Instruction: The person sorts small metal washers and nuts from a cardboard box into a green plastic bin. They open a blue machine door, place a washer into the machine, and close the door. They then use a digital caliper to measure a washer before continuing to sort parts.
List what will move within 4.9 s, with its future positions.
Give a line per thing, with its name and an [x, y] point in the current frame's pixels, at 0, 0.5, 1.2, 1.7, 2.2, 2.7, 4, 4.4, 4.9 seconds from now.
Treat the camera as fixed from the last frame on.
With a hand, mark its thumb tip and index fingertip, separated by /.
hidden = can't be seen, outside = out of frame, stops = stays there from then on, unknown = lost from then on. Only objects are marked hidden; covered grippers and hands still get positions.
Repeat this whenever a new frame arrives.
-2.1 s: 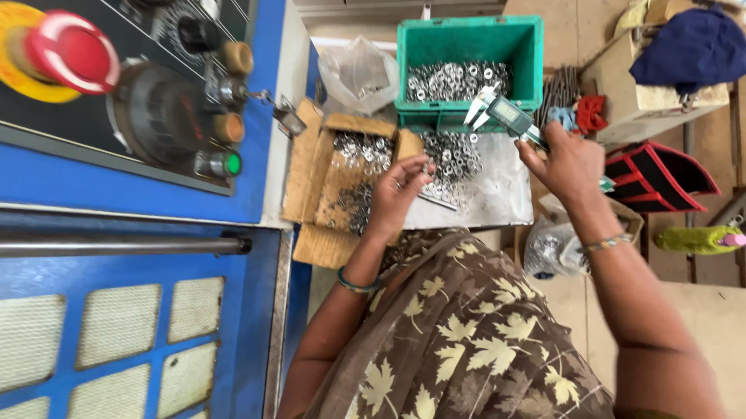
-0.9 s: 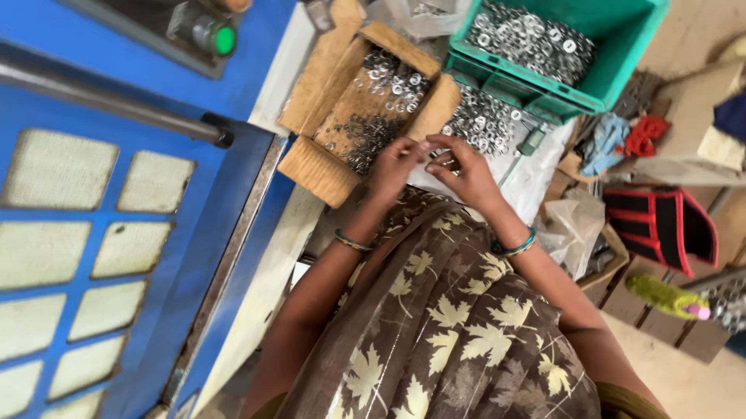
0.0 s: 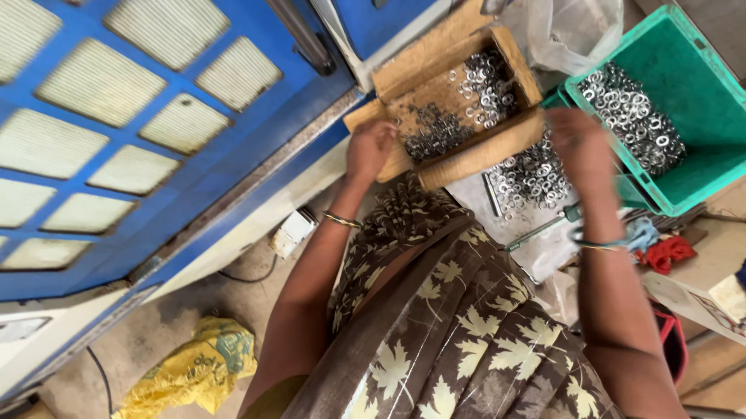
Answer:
left hand: [392, 135]/[393, 131] [413, 114]/[414, 113] [421, 112]/[420, 114] [427, 103]/[424, 107] [419, 110]/[418, 111] [426, 115]/[425, 118] [435, 114]/[441, 110] [438, 114]/[446, 106] [435, 111]/[438, 109]
right hand: [557, 131]/[552, 112] [433, 136]/[431, 135] [475, 111]/[468, 106] [429, 141]/[425, 136] [417, 144]/[427, 144] [420, 152]/[425, 147] [466, 123]/[461, 119] [445, 116]/[446, 109] [523, 135]/[522, 129]

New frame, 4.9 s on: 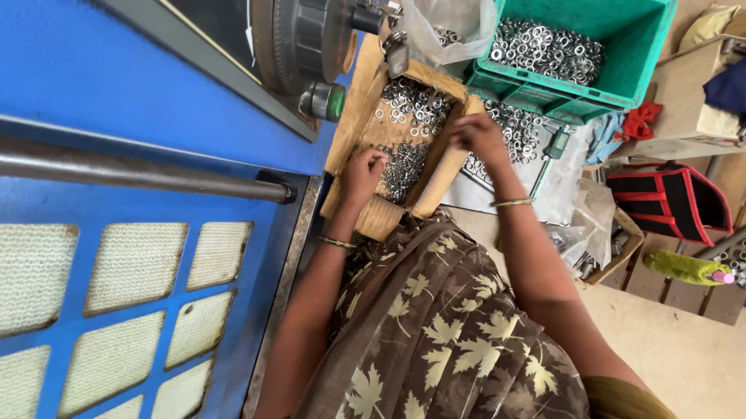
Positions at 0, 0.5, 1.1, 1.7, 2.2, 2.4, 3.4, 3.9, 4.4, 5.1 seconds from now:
left hand: [384, 161]/[385, 157] [375, 166]/[375, 164] [373, 178]/[370, 158] [373, 183]/[367, 153] [371, 183]/[365, 152] [371, 182]/[365, 152] [376, 168]/[379, 172] [371, 162]/[372, 167] [370, 161]/[370, 161] [371, 154]/[373, 148]
right hand: [465, 128]/[461, 124] [490, 114]/[486, 106] [411, 166]/[409, 147] [418, 180]/[416, 183] [393, 162]/[374, 167] [395, 161]/[389, 162] [409, 161]/[413, 155] [401, 167]/[398, 164] [403, 162]/[398, 160] [393, 175]/[382, 174]

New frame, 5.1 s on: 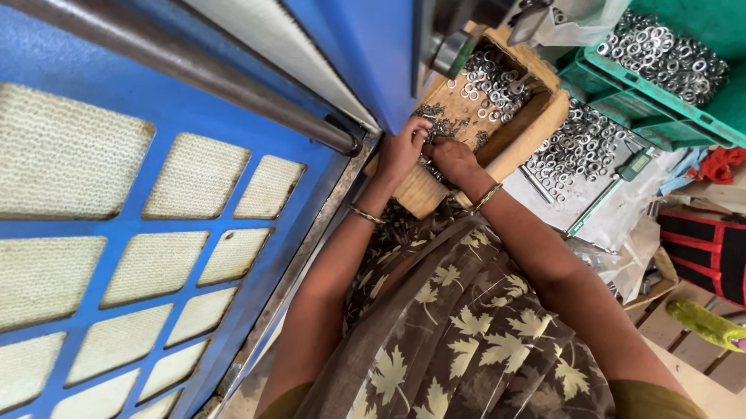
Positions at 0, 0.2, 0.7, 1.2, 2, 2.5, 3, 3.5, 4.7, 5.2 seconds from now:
left hand: [424, 131]/[428, 125] [422, 130]/[429, 121] [435, 143]/[437, 135] [442, 148]/[439, 146] [438, 133]/[443, 133] [433, 134]/[441, 133] [427, 131]/[431, 125] [427, 134]/[430, 125] [436, 138]/[439, 128] [448, 140]/[454, 132]
right hand: [437, 158]/[425, 154] [434, 160]/[429, 157] [448, 162]/[449, 153] [454, 155]/[451, 152] [444, 146]/[441, 138] [444, 135]/[442, 126] [440, 161]/[446, 152] [442, 160]/[448, 153] [460, 122]/[451, 134] [489, 117]/[480, 120]

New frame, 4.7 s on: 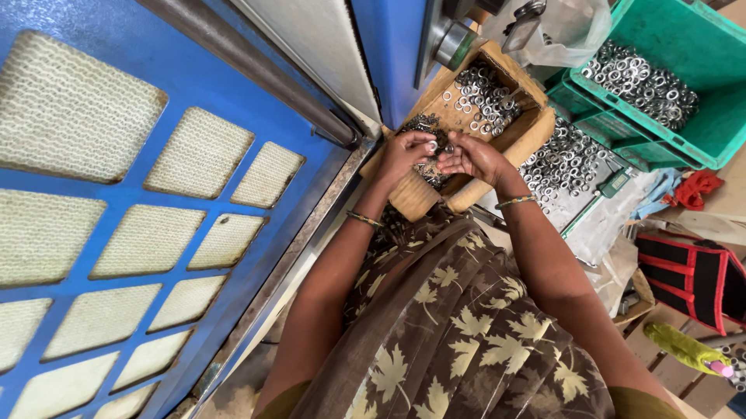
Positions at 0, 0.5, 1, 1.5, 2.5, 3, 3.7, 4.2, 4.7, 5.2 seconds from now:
blue sliding machine door: [146, 223] [146, 223] [146, 223] [146, 223] [146, 223] [146, 223] [146, 223] [146, 223] [116, 255] [104, 249]
shiny metal washer: hidden hidden hidden hidden hidden hidden [414, 134] [423, 137] [433, 141] [432, 135]
left hand: [430, 147]/[433, 138] [442, 148]/[447, 140] [411, 161]/[415, 155] [412, 177]/[412, 166] [415, 194]/[409, 167] [401, 178]/[405, 160] [402, 187]/[405, 168] [358, 173]/[358, 163] [293, 67]/[257, 64] [300, 53]/[282, 63]
right hand: [454, 133]/[444, 144] [481, 129]/[473, 132] [553, 141]/[563, 151] [477, 134]/[474, 127] [423, 140]/[422, 134] [418, 138]/[419, 126] [418, 132]/[415, 130] [426, 134]/[414, 127] [425, 137]/[416, 136] [436, 133]/[426, 125]

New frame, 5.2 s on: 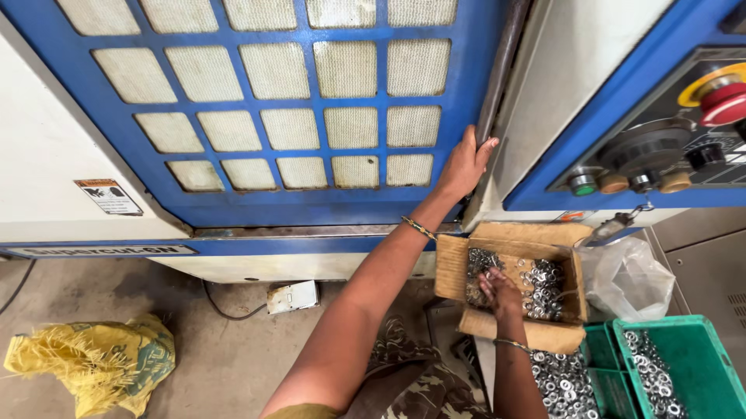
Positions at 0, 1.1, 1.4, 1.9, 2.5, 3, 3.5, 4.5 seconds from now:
blue sliding machine door: [291, 111] [182, 109] [174, 108] [159, 108] [146, 97] stops
shiny metal washer: [487, 275] [409, 224] [381, 213] [340, 158] hidden hidden hidden hidden
left hand: [496, 140]/[479, 138] [288, 82]/[281, 83] [233, 80]/[218, 78] [149, 76]/[131, 83] [131, 98]/[121, 112] [129, 106]/[124, 117] stops
right hand: [491, 275]/[490, 266] [419, 229]/[410, 226] [390, 216]/[381, 216] [346, 159]/[341, 160] [312, 123]/[313, 124] [311, 130]/[313, 128] stops

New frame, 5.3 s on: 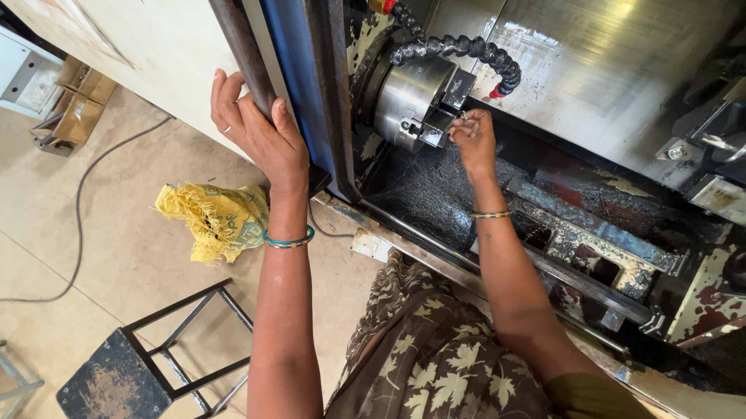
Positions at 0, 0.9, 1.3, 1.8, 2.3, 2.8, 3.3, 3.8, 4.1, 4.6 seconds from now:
shiny metal washer: hidden [468, 126] [458, 121] [453, 123] [455, 118] [463, 124] [467, 131] hidden hidden hidden
machined metal washer: [459, 118] [462, 137] hidden hidden hidden hidden hidden hidden hidden hidden
left hand: [277, 98]/[273, 99] [278, 97]/[271, 93] [279, 97]/[272, 95] [278, 97]/[274, 94] [277, 97]/[271, 94] [286, 98]/[264, 90] [284, 123]/[267, 120] [276, 120]/[271, 117] [273, 121]/[267, 123] [271, 123]/[263, 126]
right hand: [453, 130]/[465, 117] [474, 127]/[469, 129] [457, 127]/[458, 126] [453, 127]/[454, 125] [455, 124]/[458, 119] [465, 129]/[467, 131] [463, 152]/[467, 130] stops

